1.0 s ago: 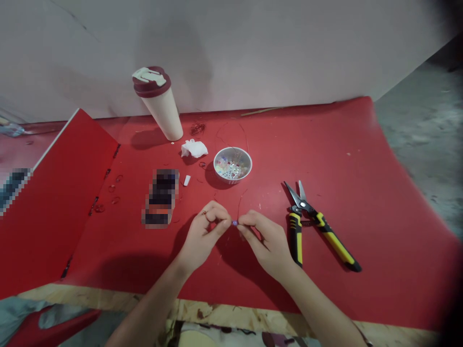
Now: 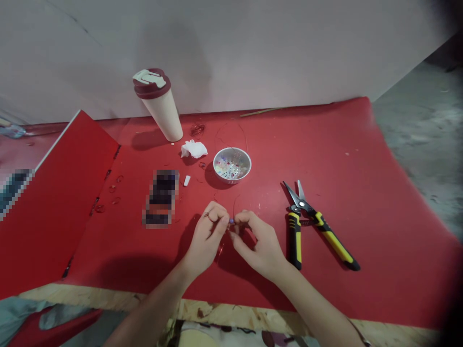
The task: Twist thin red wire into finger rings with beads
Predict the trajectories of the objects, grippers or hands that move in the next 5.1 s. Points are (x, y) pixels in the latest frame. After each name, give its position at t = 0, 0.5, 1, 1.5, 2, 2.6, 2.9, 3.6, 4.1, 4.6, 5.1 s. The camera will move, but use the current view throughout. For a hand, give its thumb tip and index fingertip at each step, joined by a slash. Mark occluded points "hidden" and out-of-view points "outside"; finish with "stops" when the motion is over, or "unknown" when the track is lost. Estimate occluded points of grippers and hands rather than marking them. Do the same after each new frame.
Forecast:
red wire ring with purple bead: (232, 222) (235, 222) (236, 224) (234, 222) (234, 221) (234, 221) (234, 221) (234, 221) (234, 222) (236, 225) (239, 233)
left hand: (227, 215)/(227, 229) (231, 218)/(229, 230) (233, 218)/(227, 233) (230, 216)/(227, 231) (229, 215)/(227, 231) (229, 216)/(226, 231) (229, 216)/(228, 230) (229, 217)/(226, 233) (229, 218)/(226, 236) (232, 221)/(228, 238) (232, 226)/(230, 242)
right hand: (234, 231)/(236, 232) (218, 238)/(237, 231) (226, 234)/(239, 232) (229, 231)/(237, 232) (232, 229)/(237, 232) (233, 228)/(236, 230) (235, 225)/(236, 229) (238, 220)/(236, 231) (239, 217)/(238, 229) (239, 215)/(238, 231) (240, 220)/(242, 235)

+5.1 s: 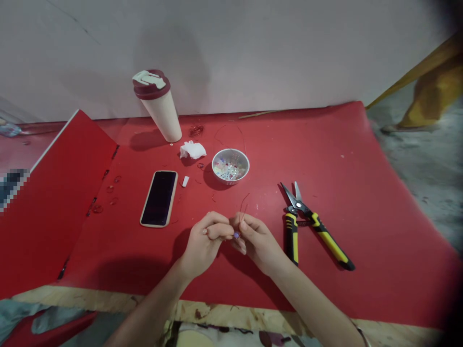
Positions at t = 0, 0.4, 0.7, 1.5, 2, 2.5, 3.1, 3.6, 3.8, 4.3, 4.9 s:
left hand: (230, 226)/(228, 242) (235, 229)/(233, 239) (229, 231)/(243, 229) (233, 230)/(229, 225) (228, 235)/(227, 222) (239, 243)/(225, 218) (237, 233)/(227, 227) (237, 231)/(228, 229) (235, 228)/(231, 229) (235, 228)/(234, 232) (235, 227)/(232, 233)

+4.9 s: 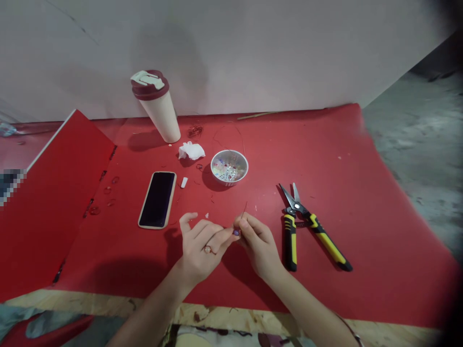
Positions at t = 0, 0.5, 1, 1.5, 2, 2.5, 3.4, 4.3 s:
red wire ring with purple bead: (237, 232) (239, 231) (238, 231) (233, 226) (231, 224) (231, 224) (237, 214) (234, 222)
left hand: (234, 229)/(231, 235) (231, 229)/(236, 232) (228, 230)/(233, 235) (224, 225)/(227, 231) (222, 221)/(225, 222) (225, 224)/(224, 232) (217, 218)/(228, 225) (228, 224)/(228, 231)
right hand: (239, 219)/(239, 235) (241, 218)/(245, 234) (239, 221)/(241, 235) (236, 226)/(235, 230) (236, 224)/(235, 231) (235, 225)/(233, 234) (242, 214)/(240, 219) (233, 222)/(233, 229)

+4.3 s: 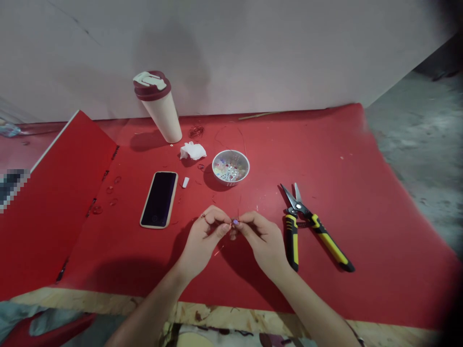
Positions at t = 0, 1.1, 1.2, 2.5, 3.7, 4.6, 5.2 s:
red wire ring with purple bead: (235, 222) (234, 225) (233, 227) (226, 232) (233, 225) (233, 233) (233, 236)
left hand: (230, 223)/(230, 230) (228, 226)/(230, 240) (227, 226)/(228, 242) (223, 229)/(214, 244) (228, 227)/(233, 244) (231, 235)/(230, 251) (232, 242)/(227, 257)
right hand: (235, 221)/(234, 229) (236, 224)/(239, 225) (237, 223)/(240, 224) (234, 230)/(235, 232) (236, 225)/(238, 229) (231, 235)/(236, 236) (235, 238)/(238, 241)

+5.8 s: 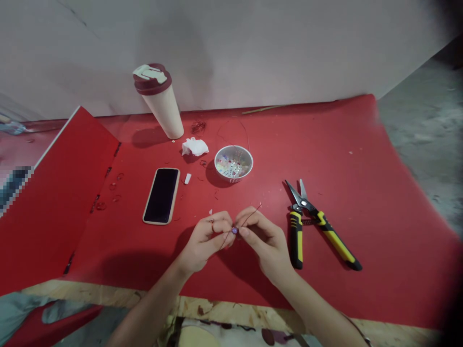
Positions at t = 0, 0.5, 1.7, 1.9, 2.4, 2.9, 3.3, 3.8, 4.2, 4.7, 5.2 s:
red wire ring with purple bead: (234, 230) (231, 227) (231, 228) (233, 228) (235, 231) (235, 231) (238, 238) (241, 241) (242, 237) (232, 218) (232, 217)
left hand: (232, 233)/(223, 250) (227, 228)/(224, 247) (229, 231)/(223, 248) (230, 232)/(224, 249) (234, 236)/(221, 251) (235, 234)/(221, 249) (240, 244)/(223, 255) (242, 244)/(224, 255) (247, 239)/(238, 254) (227, 223)/(233, 230) (227, 217)/(229, 232)
right hand: (240, 228)/(241, 235) (236, 228)/(239, 230) (239, 227)/(236, 228) (238, 228)/(235, 228) (238, 225)/(239, 233) (236, 225)/(237, 228) (238, 235)/(240, 232) (240, 238)/(239, 220) (239, 228)/(240, 213) (231, 232)/(242, 244) (233, 230)/(247, 244)

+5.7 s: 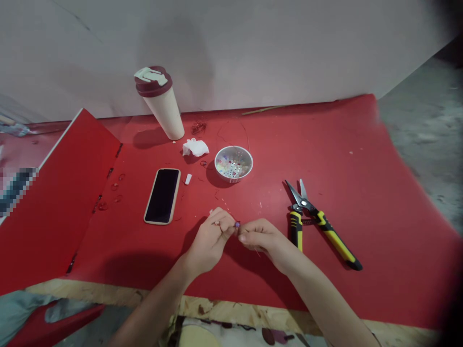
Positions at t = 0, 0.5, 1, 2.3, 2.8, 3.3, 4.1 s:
left hand: (233, 224)/(232, 240) (236, 225)/(225, 243) (231, 221)/(225, 239) (234, 218)/(233, 243) (232, 218)/(228, 237) (234, 218)/(229, 239) (229, 216)/(228, 240)
right hand: (239, 238)/(259, 245) (243, 244)/(261, 247) (239, 243)/(254, 248) (236, 222)/(239, 231) (237, 220)/(240, 229) stops

